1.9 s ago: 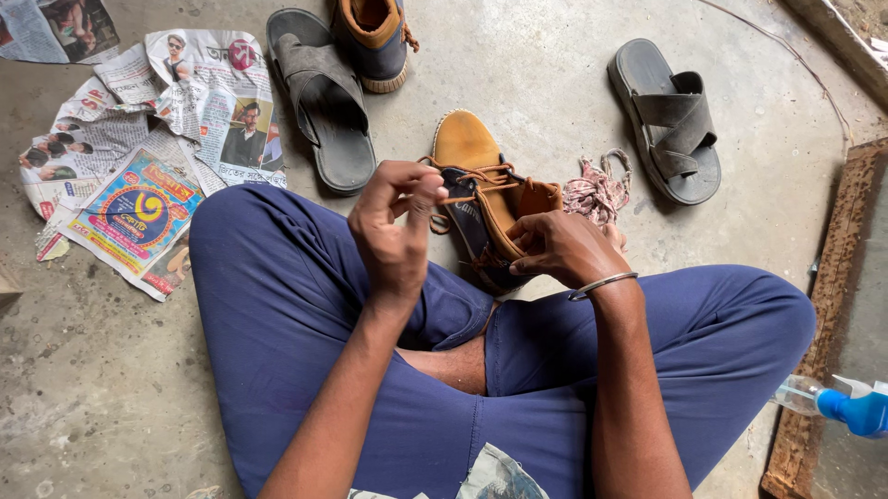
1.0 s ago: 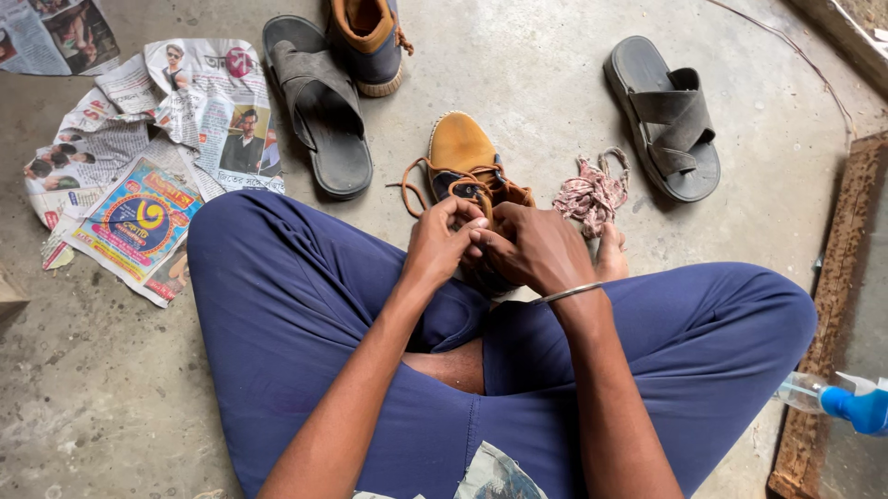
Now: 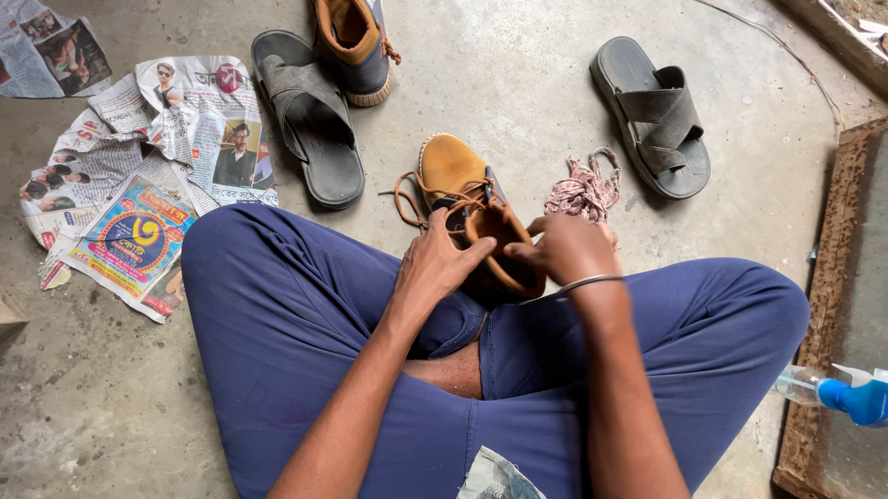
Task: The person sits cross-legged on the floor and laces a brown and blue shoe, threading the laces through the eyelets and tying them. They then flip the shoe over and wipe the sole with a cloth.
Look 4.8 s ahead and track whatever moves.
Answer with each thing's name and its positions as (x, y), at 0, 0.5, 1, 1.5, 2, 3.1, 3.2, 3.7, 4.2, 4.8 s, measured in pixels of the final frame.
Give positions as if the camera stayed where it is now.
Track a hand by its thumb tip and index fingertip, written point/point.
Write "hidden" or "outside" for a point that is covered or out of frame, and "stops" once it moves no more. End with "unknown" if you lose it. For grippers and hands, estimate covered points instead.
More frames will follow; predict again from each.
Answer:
tan and navy canvas shoe: (473, 215) (477, 198) (478, 207) (476, 207) (478, 184) (478, 208) (479, 206) (483, 205) (481, 199) (487, 208)
brown shoelace: (444, 201) (458, 188) (450, 189) (456, 184) (457, 178) (466, 183) (476, 184) (480, 183) (466, 182) (472, 185)
left hand: (488, 242)/(448, 217) (459, 221)/(445, 211) (364, 179)/(370, 179) (457, 214)/(454, 211) (460, 212)/(455, 214) (455, 206)/(454, 209) (436, 209)/(448, 202) (482, 225)/(482, 208) (484, 212)/(478, 213) (438, 206)/(442, 203)
right hand: (508, 249)/(536, 242) (499, 252)/(511, 247) (500, 244)/(532, 218) (498, 211)/(506, 190) (469, 226)/(482, 209) (508, 197)/(505, 210) (533, 171)/(530, 179) (553, 168)/(545, 167) (529, 187)/(519, 181) (521, 189)/(518, 183)

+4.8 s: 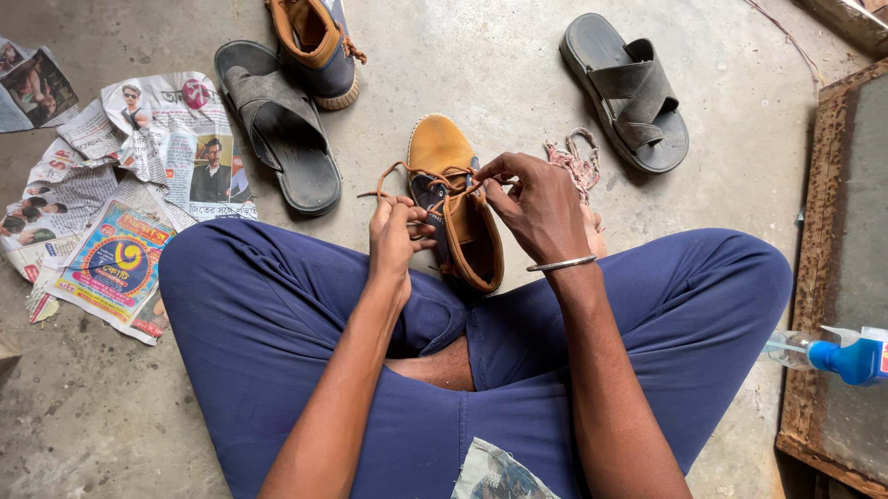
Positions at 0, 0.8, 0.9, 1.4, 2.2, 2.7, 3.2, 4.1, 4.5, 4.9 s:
brown shoelace: (438, 180) (439, 182) (439, 181) (439, 181) (425, 188) (432, 184) (456, 176) (439, 181) (434, 181) (435, 189)
left hand: (409, 205)/(413, 201) (400, 195)/(403, 204) (431, 203)/(433, 231) (373, 184)/(392, 197) (324, 191)/(344, 195) (438, 208)/(389, 171) (428, 213)/(397, 173) (447, 221)/(414, 177) (437, 195)/(434, 198) (402, 178)/(396, 170)
right hand: (486, 179)/(482, 174) (486, 183)/(482, 177) (485, 181)/(482, 174) (476, 199)/(472, 193) (476, 191)/(477, 183) (454, 209)/(454, 193) (534, 144)/(522, 152) (498, 181)/(469, 140) (517, 141)/(505, 140) (488, 196)/(499, 189)

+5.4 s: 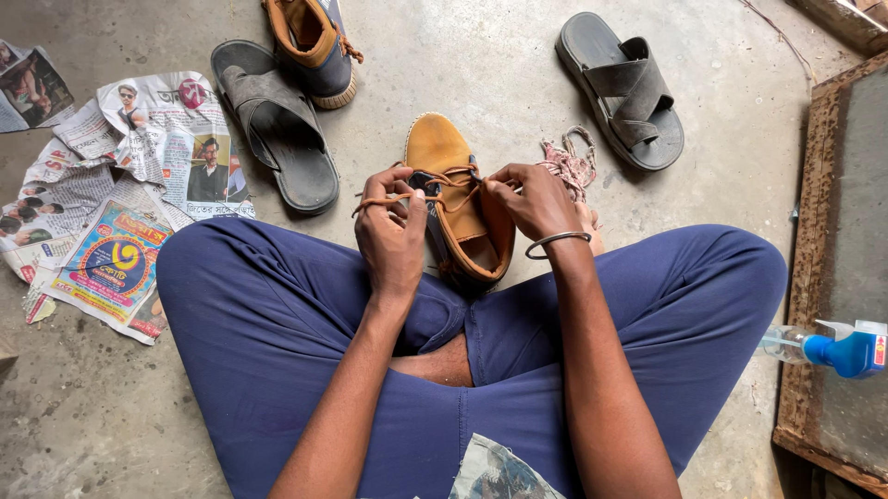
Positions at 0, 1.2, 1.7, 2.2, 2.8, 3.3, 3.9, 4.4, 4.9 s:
brown shoelace: (433, 186) (447, 179) (436, 176) (435, 172) (439, 172) (451, 174) (459, 179) (464, 182) (470, 179)
left hand: (420, 192)/(411, 173) (424, 184)/(418, 177) (471, 195)/(465, 195) (460, 191)/(459, 180) (454, 190)/(461, 171) (455, 187)/(456, 169) (452, 177)/(446, 163) (450, 171)/(444, 157) (447, 173)/(440, 156)
right hand: (490, 185)/(494, 186) (468, 198)/(484, 194) (492, 183)/(484, 184) (483, 178)/(494, 187) (480, 163)/(491, 189) (488, 176)/(505, 182) (489, 175)/(505, 179) (491, 183)/(507, 195) (533, 135)/(529, 146)

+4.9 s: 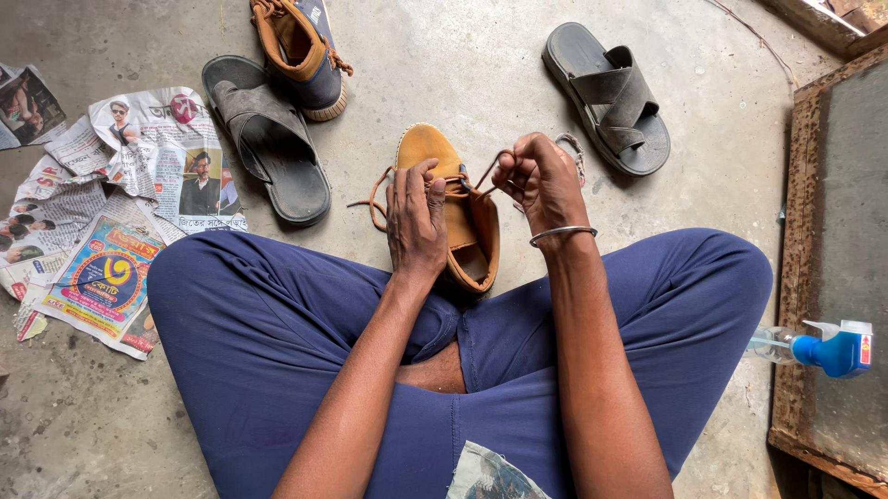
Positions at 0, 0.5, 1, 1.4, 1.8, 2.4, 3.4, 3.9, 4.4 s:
brown shoelace: (463, 186) (461, 189) (461, 186) (457, 189) (470, 190) (474, 192) (426, 187) (441, 174) (444, 176)
left hand: (441, 180)/(434, 165) (439, 179)/(434, 163) (437, 178)/(431, 164) (442, 178)/(435, 163) (440, 179)/(434, 166) (478, 202)/(462, 176) (385, 182)/(380, 172) (463, 205)/(461, 185) (464, 202)/(465, 186)
right hand: (525, 142)/(521, 153) (491, 174)/(501, 185) (501, 167)/(507, 175) (474, 198)/(474, 184) (522, 149)/(521, 155) (518, 154)/(515, 96) (470, 195)/(482, 207) (485, 186)/(486, 205) (490, 178)/(492, 180)

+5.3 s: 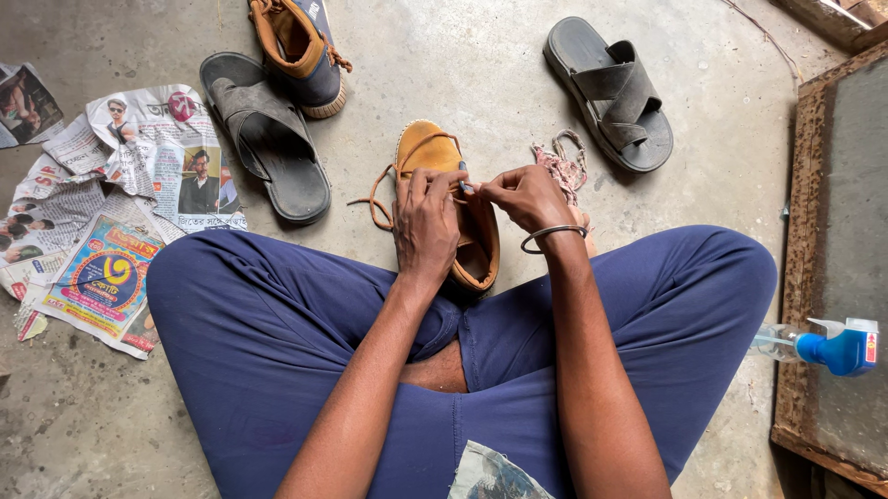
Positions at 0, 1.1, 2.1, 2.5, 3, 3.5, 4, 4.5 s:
left hand: (453, 193)/(462, 177) (468, 202)/(462, 194) (463, 199)/(456, 184) (452, 200)/(444, 166) stops
right hand: (479, 186)/(489, 200) (473, 190)/(499, 214) (484, 191)/(486, 195) (500, 165)/(498, 171) (488, 166)/(493, 174) (483, 180)/(492, 187) (474, 185)/(484, 193) (472, 185)/(480, 193)

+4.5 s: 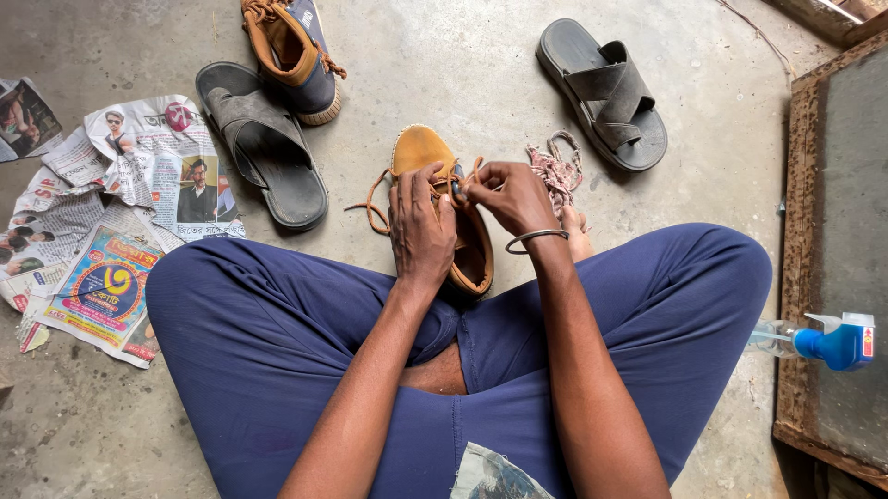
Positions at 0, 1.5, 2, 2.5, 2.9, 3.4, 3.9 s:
brown shoelace: (448, 183) (447, 183) (423, 195) (429, 191) (446, 185) stops
left hand: (444, 199)/(436, 166) (460, 204)/(444, 166) (363, 174)/(352, 162) (479, 239)/(409, 168) (464, 244)/(409, 180) (460, 246)/(410, 182) (449, 222)/(402, 190)
right hand: (467, 186)/(475, 193) (481, 141)/(472, 139) (489, 171)/(486, 179) (472, 183)/(470, 199) (526, 131)/(513, 141) (843, 160)/(731, 59) (509, 187)/(522, 124)

